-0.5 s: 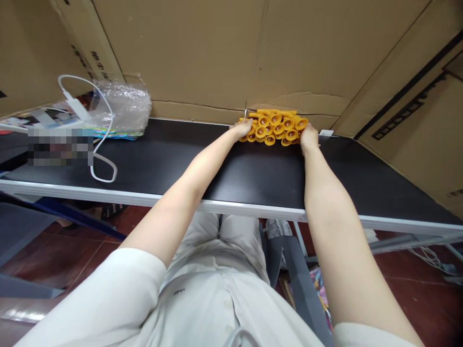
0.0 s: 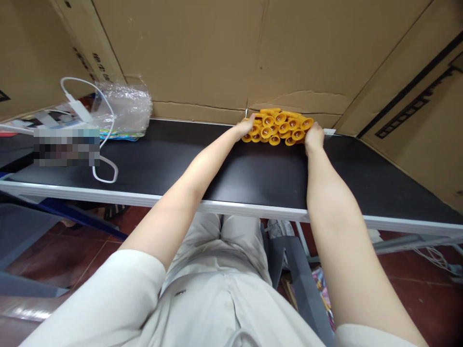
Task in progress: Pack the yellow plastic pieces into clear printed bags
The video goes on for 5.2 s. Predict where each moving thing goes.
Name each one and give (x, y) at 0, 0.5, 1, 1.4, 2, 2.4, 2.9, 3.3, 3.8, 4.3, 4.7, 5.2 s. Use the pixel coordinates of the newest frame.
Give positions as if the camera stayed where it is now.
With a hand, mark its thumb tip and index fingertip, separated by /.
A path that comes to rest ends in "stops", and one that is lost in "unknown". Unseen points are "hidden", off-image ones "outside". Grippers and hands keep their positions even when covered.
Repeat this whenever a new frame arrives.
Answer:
clear bag with printed header: hidden hidden hidden (125, 108) (202, 97) (198, 118) (212, 133) (204, 132) (195, 130) (194, 130) (194, 130) (190, 130)

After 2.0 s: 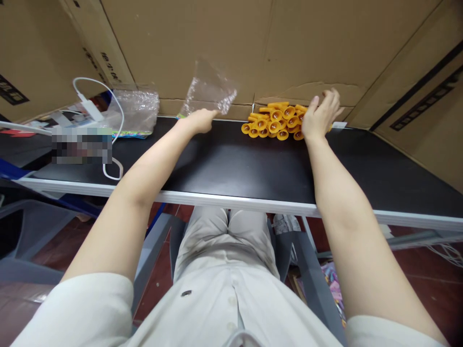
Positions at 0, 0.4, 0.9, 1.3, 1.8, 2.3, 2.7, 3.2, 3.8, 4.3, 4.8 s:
clear bag with printed header: (208, 93) (205, 115) (218, 129) (210, 128) (201, 127) (200, 127) (200, 127) (197, 127) (192, 127) (191, 127) (186, 126)
yellow plastic horn: hidden hidden hidden hidden (243, 129) (242, 129) (242, 126) (243, 122) (243, 111) (239, 115) (229, 122)
left hand: (205, 126)/(218, 112) (197, 140)/(216, 133) (194, 137)/(211, 135) (192, 132)/(200, 133) (191, 131)/(188, 129) stops
right hand: (316, 98)/(315, 92) (262, 114)/(254, 106) (245, 133)/(240, 123) (245, 134)/(237, 126) (246, 133)/(240, 135) (237, 137)/(237, 129) (242, 129)/(247, 123) (244, 111)/(246, 113) (247, 103)/(247, 109) (241, 110)/(240, 112) (232, 119)/(237, 117)

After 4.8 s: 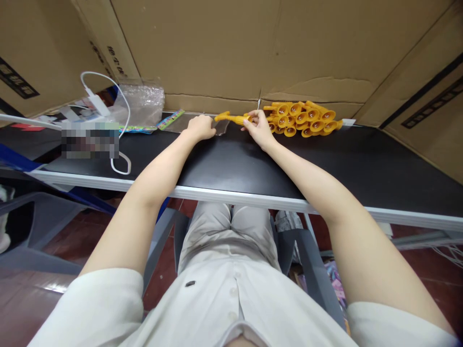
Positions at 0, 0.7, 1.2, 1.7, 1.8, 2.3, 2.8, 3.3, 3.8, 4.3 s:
clear bag with printed header: (191, 122) (199, 122) (206, 128) (208, 128) (208, 126) (224, 110) (238, 125) (236, 131) (230, 128) (211, 125)
yellow plastic horn: (234, 119) (238, 124) (229, 134) (228, 131) (227, 129) (230, 117) (231, 124) (226, 128) (219, 128) (199, 129)
left hand: (213, 133)/(211, 129) (225, 131)/(227, 129) (198, 122)/(188, 105) (188, 122)/(185, 123) (188, 122)/(186, 121) (192, 115)/(196, 102) (213, 124)/(219, 110) (218, 124)/(218, 119) (211, 123)/(211, 114) (191, 127)/(186, 115)
right hand: (238, 115)/(243, 113) (237, 122)/(243, 115) (238, 142)/(234, 133) (232, 141)/(232, 130) (232, 139)/(232, 128) (233, 128)/(238, 116) (236, 134)/(239, 124) (234, 136)/(235, 125) (233, 138)/(233, 126) (253, 126)/(252, 121)

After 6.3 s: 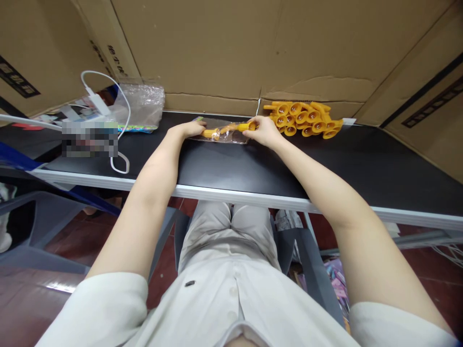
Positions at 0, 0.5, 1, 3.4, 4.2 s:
yellow plastic horn: (239, 127) (232, 131) (218, 124) stops
left hand: (203, 132)/(206, 124) (208, 121)/(208, 126) (206, 107)/(212, 116) (208, 119)/(209, 121) (207, 121)/(209, 122)
right hand: (244, 133)/(245, 125) (237, 140)/(237, 131) (229, 132)/(226, 128) (217, 140)/(215, 136) (223, 138)/(218, 134)

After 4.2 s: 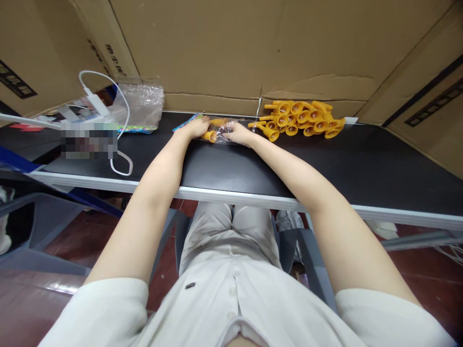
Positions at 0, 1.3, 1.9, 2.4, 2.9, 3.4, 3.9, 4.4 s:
left hand: (208, 121)/(209, 122) (194, 109)/(197, 114) (205, 124)/(206, 121) (204, 124)/(206, 123) (200, 122)/(201, 122) stops
right hand: (223, 138)/(219, 134) (214, 135)/(216, 137) (223, 128)/(223, 130) (225, 130)/(223, 132) (258, 123)/(257, 121) (265, 128)/(260, 132) (264, 136)/(255, 135) (260, 125)/(249, 120)

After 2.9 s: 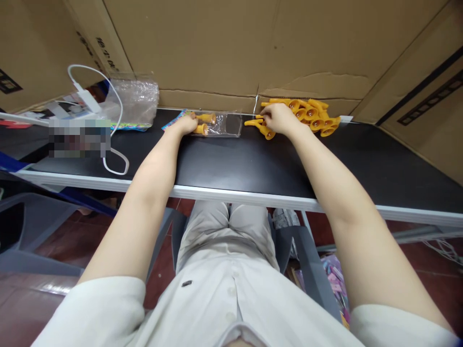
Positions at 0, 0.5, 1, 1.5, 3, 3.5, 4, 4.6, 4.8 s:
clear bag with printed header: (208, 123) (208, 124) (208, 123) (208, 124) (218, 132) (220, 132) (220, 131) (219, 127) (219, 125)
yellow plastic horn: (200, 129) (200, 130) (200, 129) (200, 130) (207, 136) (210, 136) (211, 136) (212, 133) (212, 132)
yellow plastic horn: (205, 118) (205, 118) (205, 118) (206, 119) (217, 123) (220, 124) (219, 125) (219, 119) (217, 118)
yellow plastic horn: (261, 128) (261, 130) (258, 132) (257, 123) (241, 126) (239, 124) (237, 124) (234, 125) (233, 124)
left hand: (196, 120)/(197, 119) (196, 120)/(198, 120) (195, 120)/(198, 119) (196, 121)/(198, 120) (207, 117)/(208, 120) (210, 119)/(211, 122) (211, 117)/(213, 119) (208, 111)/(210, 115) (205, 111)/(206, 114)
right hand: (255, 120)/(253, 118) (262, 126)/(257, 130) (261, 134)/(252, 133) (257, 123)/(246, 118) (247, 131)/(251, 130) (244, 130)/(248, 124) (249, 131)/(249, 127) (241, 130)/(239, 122) (241, 134)/(237, 123)

